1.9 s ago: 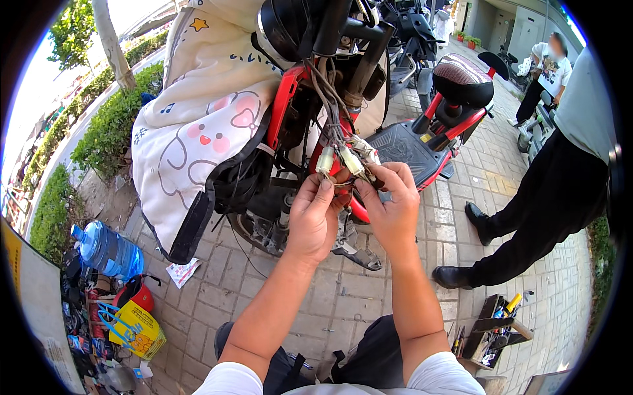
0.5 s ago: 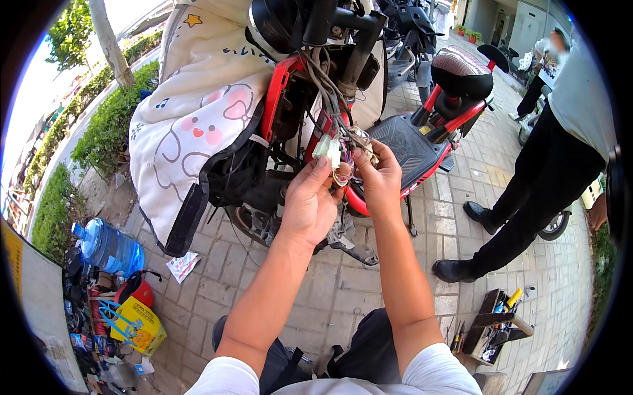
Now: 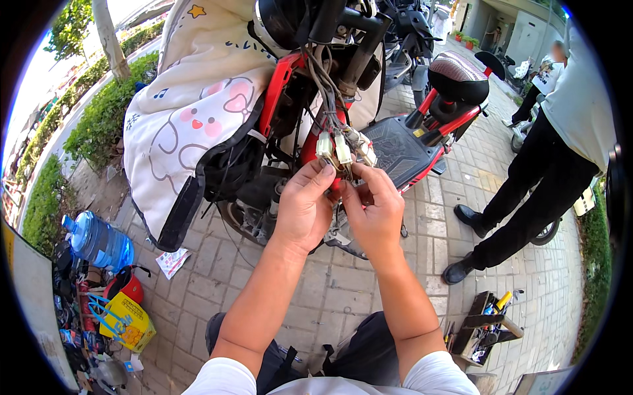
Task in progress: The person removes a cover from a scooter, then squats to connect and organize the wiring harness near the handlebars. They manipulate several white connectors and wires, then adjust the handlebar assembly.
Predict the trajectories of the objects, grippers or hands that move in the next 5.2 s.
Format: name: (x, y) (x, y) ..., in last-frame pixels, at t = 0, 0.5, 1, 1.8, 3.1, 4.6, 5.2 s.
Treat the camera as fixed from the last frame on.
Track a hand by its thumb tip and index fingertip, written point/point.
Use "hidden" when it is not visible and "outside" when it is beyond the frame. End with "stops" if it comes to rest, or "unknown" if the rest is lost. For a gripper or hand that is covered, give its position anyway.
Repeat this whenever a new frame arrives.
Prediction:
left hand: (326, 165)/(339, 156) (320, 161)/(326, 159) (319, 155)/(325, 156) (318, 171)/(327, 163) (311, 163)/(318, 158) (331, 170)/(323, 160) (328, 175)/(326, 167)
right hand: (347, 182)/(354, 169) (340, 185)/(339, 177) (351, 182)/(348, 175) (363, 176)/(360, 167) (378, 171)/(379, 161) (363, 176)/(371, 154) (363, 159)/(374, 144)

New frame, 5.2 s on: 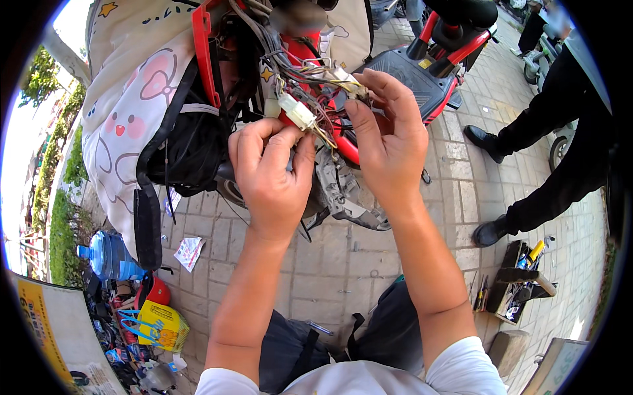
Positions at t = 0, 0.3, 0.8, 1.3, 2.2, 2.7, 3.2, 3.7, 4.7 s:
wiring harness with white connectors: (311, 99) (302, 97) (305, 103) (306, 104) (316, 100) (314, 100) (326, 95) (320, 97) (319, 98)
left hand: (306, 138)/(298, 129) (296, 137)/(290, 129) (298, 157)/(287, 147) (290, 157)/(273, 143) (290, 145)/(281, 112) (291, 139)/(281, 110) (298, 140)/(286, 110) (302, 136)/(285, 108) (305, 135)/(291, 110)
right hand: (349, 107)/(359, 82) (339, 113)/(353, 90) (347, 103)/(357, 84) (350, 101)/(357, 89) (364, 108)/(369, 98) (350, 137)/(369, 118) (357, 122)/(356, 125) (348, 132)/(353, 124) (326, 139)/(330, 130)

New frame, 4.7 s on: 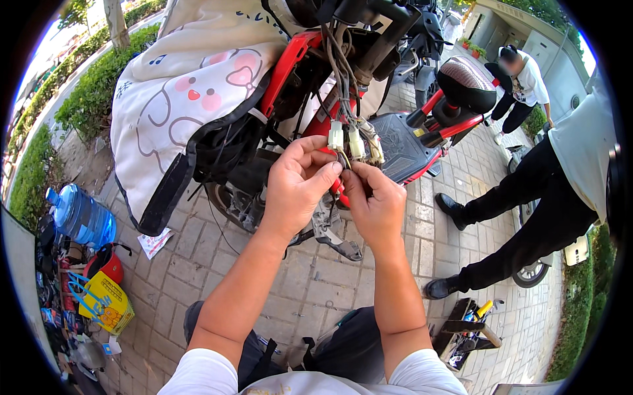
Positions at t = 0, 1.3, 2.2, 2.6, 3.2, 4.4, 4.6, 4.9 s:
wiring harness with white connectors: (354, 141) (353, 140) (350, 141) (341, 141) (327, 139) (333, 139) (339, 139) (340, 140)
left hand: (337, 164)/(329, 142) (327, 157)/(325, 140) (330, 163)/(332, 148) (321, 159)/(329, 155) (304, 160)/(316, 154) (312, 169)/(325, 158) (319, 173)/(332, 159) (320, 175)/(333, 158)

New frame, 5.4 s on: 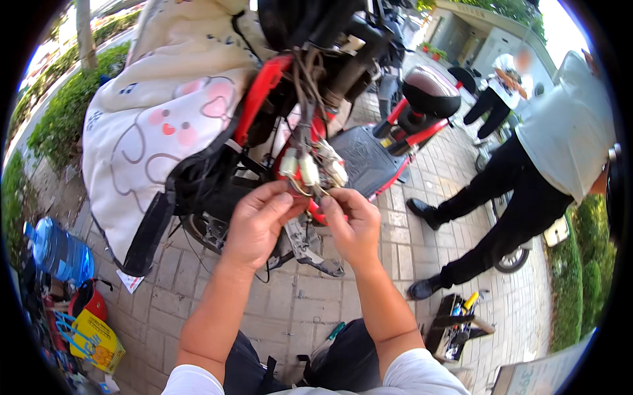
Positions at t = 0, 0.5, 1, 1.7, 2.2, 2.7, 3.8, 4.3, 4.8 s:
wiring harness with white connectors: (312, 166) (296, 168) (296, 168) (289, 166) (321, 164) stops
left hand: (286, 194)/(296, 182) (313, 198)/(337, 169) (334, 231)/(341, 228) (268, 184)/(279, 167) (299, 201)/(304, 171) (299, 202)/(301, 171) (297, 200)/(299, 173) stops
right hand: (325, 200)/(325, 197) (238, 295)/(238, 288) (230, 308)/(229, 303) (308, 214)/(312, 199) (333, 199)/(342, 183) stops

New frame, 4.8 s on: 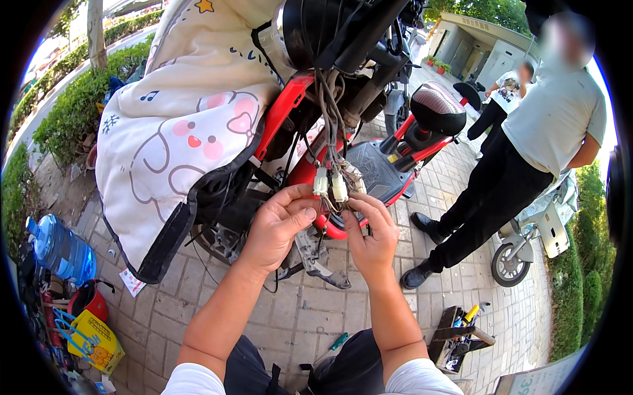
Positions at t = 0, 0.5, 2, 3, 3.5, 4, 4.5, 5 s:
wiring harness with white connectors: (338, 184) (340, 182) (335, 184) (316, 181) stops
left hand: (314, 212)/(316, 189) (315, 216)/(317, 190) (302, 209)/(301, 188) (272, 196)/(275, 177) (271, 196)/(274, 175) (256, 237)/(256, 236) (204, 263)/(187, 258) (213, 252)/(197, 247)
right hand: (349, 212)/(354, 201) (349, 212)/(355, 200) (337, 220)/(345, 208) (377, 215)/(372, 218) (373, 211)/(369, 216) (351, 216)/(348, 212) (348, 217)/(353, 228) (356, 229)/(360, 238)

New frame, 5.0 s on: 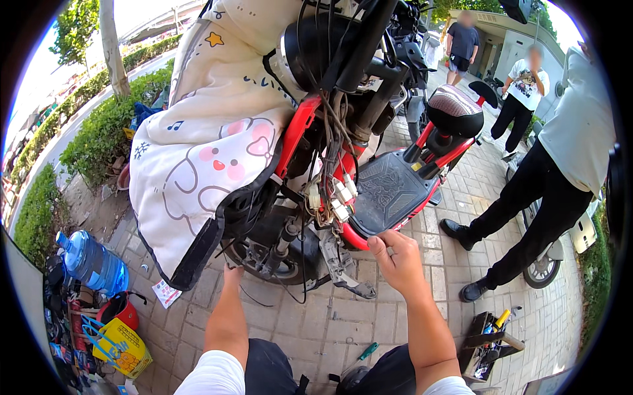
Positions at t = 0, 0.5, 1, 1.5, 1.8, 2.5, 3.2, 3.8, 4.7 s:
left hand: (242, 267)/(226, 262) (234, 262)/(222, 253) (239, 277)/(235, 275) (231, 283)/(245, 244) (260, 123)/(250, 104) (288, 151)/(273, 126) (294, 147)/(278, 126) (280, 150)/(268, 127) (274, 150)/(263, 131)
right hand: (372, 238)/(377, 246) (375, 248)/(381, 250) (361, 180)/(363, 175) (403, 112)/(393, 113) (404, 61)/(395, 62) (398, 30)/(392, 29) (406, 32)/(401, 29) (373, 25)/(352, 27) (372, 29)/(348, 37)

